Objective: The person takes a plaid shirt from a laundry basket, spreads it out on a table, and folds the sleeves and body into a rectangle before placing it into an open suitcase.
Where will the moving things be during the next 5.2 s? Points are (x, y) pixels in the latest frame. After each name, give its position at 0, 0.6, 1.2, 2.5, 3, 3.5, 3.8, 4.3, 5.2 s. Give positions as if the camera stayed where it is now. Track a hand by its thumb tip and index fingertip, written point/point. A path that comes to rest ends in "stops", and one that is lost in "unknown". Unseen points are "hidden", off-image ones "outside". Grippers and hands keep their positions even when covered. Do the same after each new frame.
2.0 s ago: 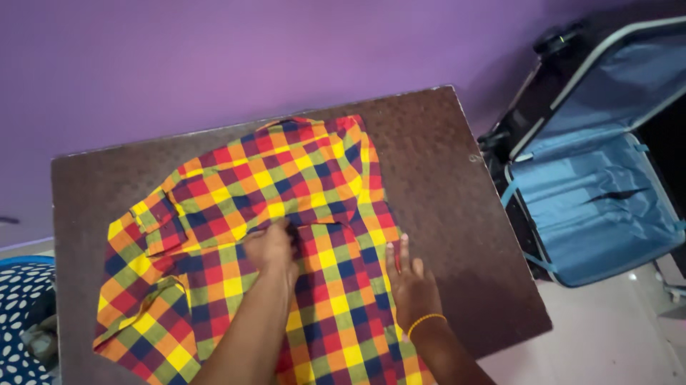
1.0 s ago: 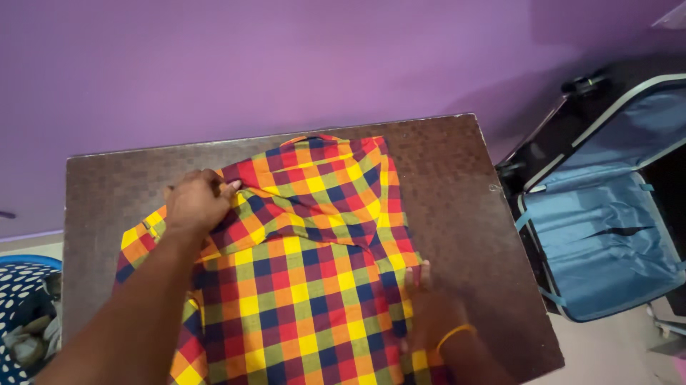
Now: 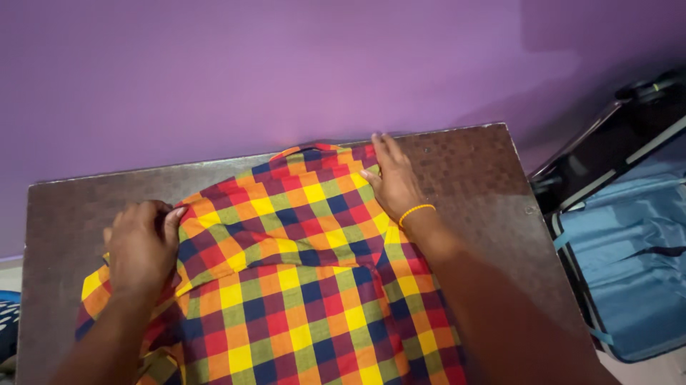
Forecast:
red, yellow and navy plaid shirt: (284, 283) (275, 294) (273, 301) (313, 330) (305, 328) (305, 331) (307, 331) (317, 335) (312, 335)
left hand: (180, 211)/(167, 211) (182, 212)/(169, 209) (357, 262)/(345, 219) (408, 312)/(376, 259) (407, 311)/(373, 260) (404, 306)/(377, 261) (397, 300)/(378, 263) (398, 299)/(377, 260) (402, 304)/(384, 264)
right hand: (361, 172)/(374, 135) (359, 239)/(377, 195) (373, 298)/(391, 253) outside outside (398, 322)/(412, 278) (402, 340)/(406, 295) outside/(429, 349) (423, 325)/(437, 280)

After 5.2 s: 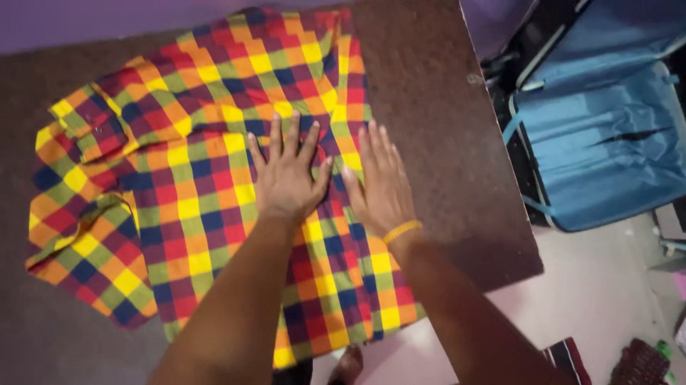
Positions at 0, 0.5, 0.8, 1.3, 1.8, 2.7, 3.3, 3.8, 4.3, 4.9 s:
red, yellow and navy plaid shirt: (236, 182) (233, 178) (223, 169) (235, 170) (234, 174) (233, 173) (238, 172) (258, 183) (273, 210) (268, 204)
left hand: (330, 158)/(315, 121) (336, 160)/(293, 116) (330, 162)/(289, 121) (119, 116)/(85, 94) (13, 86)/(2, 94) outside outside (367, 185)/(347, 172) (372, 234)/(364, 226) (369, 261)/(349, 232)
right hand: (346, 173)/(364, 131) (295, 98)/(319, 52) (285, 81)/(305, 26) (283, 79)/(302, 26) (282, 83)/(300, 30) (280, 84)/(300, 29) (284, 70)/(317, 18) (355, 149)/(345, 149) (396, 235)/(390, 223) (392, 263)/(399, 255)

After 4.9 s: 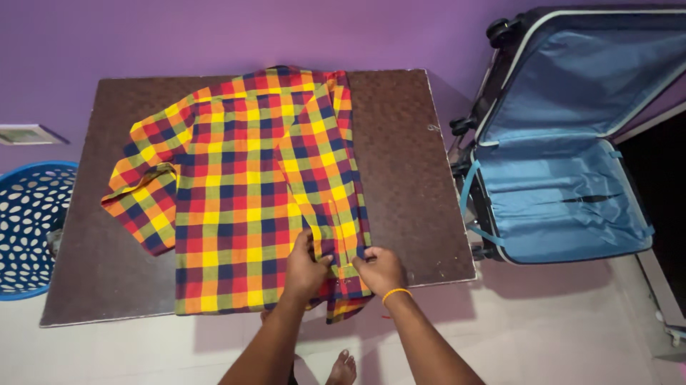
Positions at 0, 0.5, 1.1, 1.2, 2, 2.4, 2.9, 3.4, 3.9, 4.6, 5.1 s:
red, yellow and navy plaid shirt: (257, 192) (259, 193) (249, 189) (246, 189) (239, 172) (242, 169) (256, 187) (261, 193) (259, 186) (253, 183) (255, 167)
left hand: (332, 255)/(319, 230) (316, 219)/(285, 200) (298, 180)/(277, 162) (294, 164)/(273, 148) (283, 148)/(277, 146) (286, 151)/(278, 146) (327, 212)/(315, 179) (338, 234)/(322, 199) (287, 213)/(270, 187) (191, 143)/(160, 121) (191, 133)/(172, 122)
right hand: (352, 260)/(361, 259) (364, 261)/(370, 265) (355, 239)/(365, 230) (354, 221)/(365, 212) (342, 133)/(348, 140) (338, 166)/(355, 148) (350, 214)/(367, 195) (360, 245)/(368, 250) (354, 241)/(355, 229) (268, 167)/(278, 110) (244, 156)/(246, 101)

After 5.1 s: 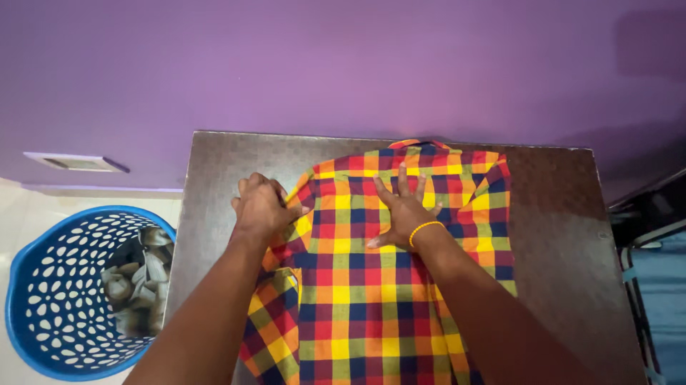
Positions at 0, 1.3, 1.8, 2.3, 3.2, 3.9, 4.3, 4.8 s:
red, yellow and navy plaid shirt: (381, 267) (371, 270) (376, 274) (402, 301) (430, 322) (436, 299) (446, 303) (461, 312)
left hand: (305, 213)/(280, 194) (149, 268)/(132, 268) (175, 212)/(186, 209) (352, 214)/(361, 202) outside outside outside outside
right hand: (369, 252)/(373, 177) (367, 257)/(373, 178) (368, 252)/(374, 178) (363, 193)/(356, 195) (452, 191)/(444, 183) (510, 177)/(510, 161) (529, 147)/(510, 140) (545, 186)/(524, 172)

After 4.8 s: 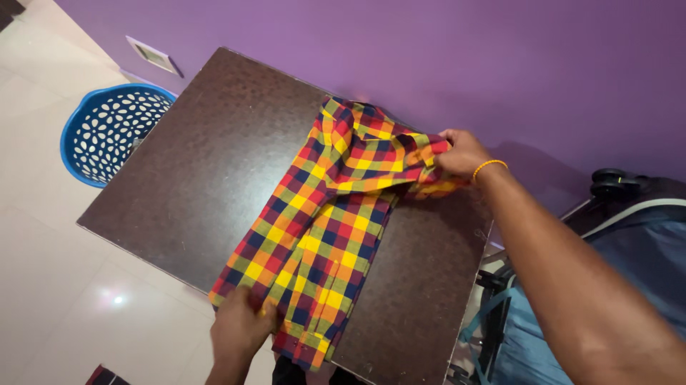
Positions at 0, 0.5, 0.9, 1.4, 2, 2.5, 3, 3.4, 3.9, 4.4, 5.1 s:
red, yellow and navy plaid shirt: (327, 225) (331, 222) (326, 228) (321, 224) (315, 227) (320, 224) (327, 228) (326, 224) (319, 211) (321, 195) (322, 198)
left hand: (267, 307)/(254, 309) (278, 297)/(273, 295) (283, 319)/(273, 311) (265, 337)/(248, 334) (259, 370)/(248, 362) (222, 340)/(208, 331) (216, 372)/(210, 368) (223, 342)/(212, 328) (265, 255)/(257, 239) (272, 240)/(251, 201) (272, 239)/(252, 201)
right hand: (435, 160)/(429, 148) (438, 149)/(436, 139) (432, 142)/(428, 131) (317, 185)/(315, 168) (295, 180)/(313, 139) (302, 179)/(318, 137) (302, 180)/(320, 136) (306, 179)/(323, 136) (307, 178)/(325, 136) (290, 166)/(316, 129) (271, 185)/(286, 146)

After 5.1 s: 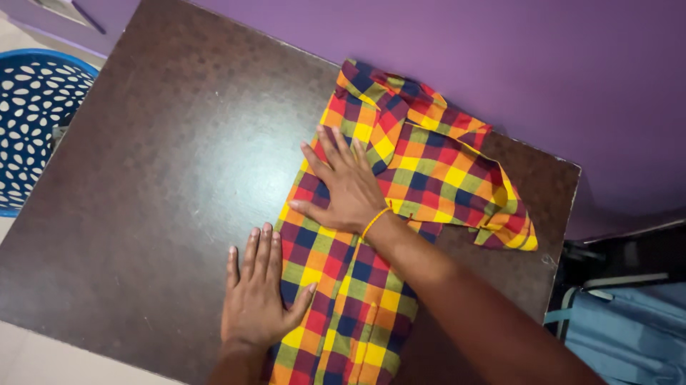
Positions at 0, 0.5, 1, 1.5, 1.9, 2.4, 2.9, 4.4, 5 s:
red, yellow and navy plaid shirt: (370, 219) (361, 234) (358, 237) (375, 241) (382, 229) (407, 258) (375, 254) (355, 233) (349, 205)
left hand: (312, 284)/(271, 233) (290, 295)/(257, 249) outside (334, 300)/(318, 218) (334, 300)/(329, 218) (407, 173)/(411, 191) (326, 229)/(352, 234) (310, 122)/(289, 107) (340, 81)/(320, 99)
right hand: (294, 206)/(306, 143) (299, 207)/(316, 141) (300, 209)/(318, 144) (409, 178)/(466, 139) (539, 199)/(542, 201) (505, 158)/(484, 153) (390, 179)/(383, 211) (375, 200)/(366, 211) (353, 210)/(350, 215)

